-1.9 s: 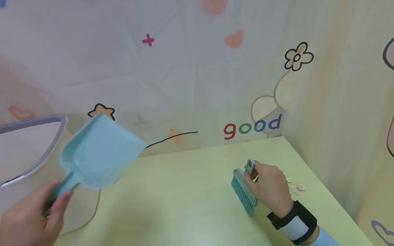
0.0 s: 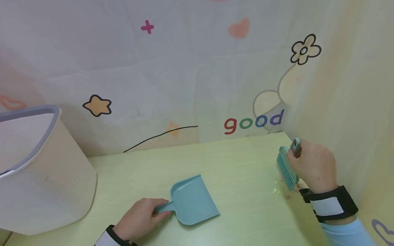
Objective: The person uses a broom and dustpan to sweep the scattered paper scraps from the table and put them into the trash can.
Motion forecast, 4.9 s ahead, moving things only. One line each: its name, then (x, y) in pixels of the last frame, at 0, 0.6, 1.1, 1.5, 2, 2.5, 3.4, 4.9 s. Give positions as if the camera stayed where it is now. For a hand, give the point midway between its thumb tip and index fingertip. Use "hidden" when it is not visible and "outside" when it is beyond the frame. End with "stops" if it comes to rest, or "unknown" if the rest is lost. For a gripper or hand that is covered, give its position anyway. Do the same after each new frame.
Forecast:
teal hand brush: (288, 165) (269, 179) (239, 173) (238, 171) (238, 168) (233, 175) (220, 178) (221, 182)
pink and yellow paper scraps: (283, 188) (271, 190) (230, 192) (232, 195) (230, 193) (226, 194) (196, 212) (194, 210)
right hand: (291, 153) (264, 159) (243, 158) (244, 154) (242, 153) (235, 160) (223, 162) (228, 161)

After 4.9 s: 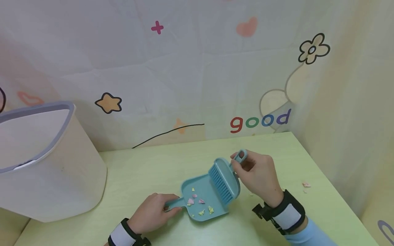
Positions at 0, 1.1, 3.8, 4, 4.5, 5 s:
teal dustpan: (202, 199) (178, 169) (98, 133) (143, 159) (193, 186) (201, 195)
teal hand brush: (226, 179) (256, 190) (263, 180) (272, 172) (308, 163) (322, 178)
pink and yellow paper scraps: (199, 204) (175, 177) hidden (283, 188) stops
left hand: (186, 201) (164, 176) (83, 155) (128, 172) (179, 188) (187, 194)
right hand: (233, 158) (258, 168) (269, 160) (279, 154) (312, 150) (318, 160)

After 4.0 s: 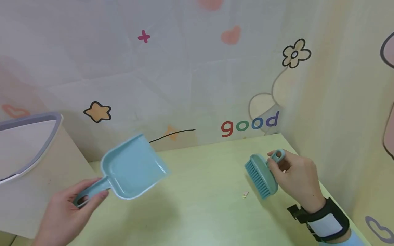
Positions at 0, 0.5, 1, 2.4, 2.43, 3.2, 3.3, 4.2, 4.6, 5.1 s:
teal dustpan: (132, 168) (185, 192) (194, 201) (191, 202) (191, 202) (188, 201) (188, 201) (190, 203) stops
teal hand brush: (262, 175) (297, 164) (311, 178) (217, 177) (218, 175) (218, 185) (222, 180) (224, 196) (219, 196) (218, 181)
pink and yellow paper scraps: (246, 195) (246, 195) (246, 195) (212, 194) (211, 194) (211, 196) (211, 196) (211, 196) (212, 197) (181, 207)
left hand: (116, 182) (170, 196) (179, 202) (177, 201) stops
right hand: (268, 157) (299, 151) (306, 160) (221, 161) (221, 160) (224, 178) (227, 172) (221, 173) (217, 175) (225, 162)

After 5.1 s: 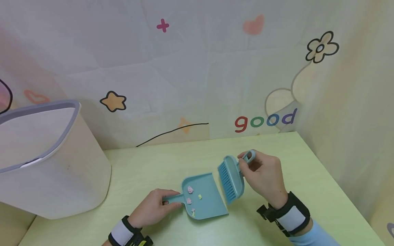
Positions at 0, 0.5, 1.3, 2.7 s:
teal dustpan: (202, 197) (201, 197) (200, 197) (160, 155)
teal hand brush: (232, 177) (242, 181) (222, 184) (271, 185)
pink and yellow paper scraps: (193, 200) (192, 199) (190, 198) (151, 164)
left hand: (187, 195) (186, 195) (185, 194) (144, 167)
right hand: (240, 158) (242, 159) (231, 163) (271, 162)

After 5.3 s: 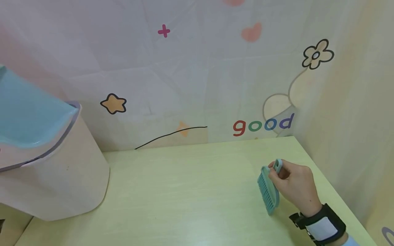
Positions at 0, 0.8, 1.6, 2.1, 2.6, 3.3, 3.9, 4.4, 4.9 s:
teal dustpan: hidden (183, 174) (203, 191) (209, 200) (215, 199) (209, 194) (198, 162) stops
teal hand brush: (269, 188) (270, 188) (269, 188) (225, 185) (215, 198) (210, 194) (198, 160) stops
right hand: (269, 166) (269, 166) (265, 167) (224, 189) (211, 221) (218, 216) (226, 201) (231, 195) (241, 173)

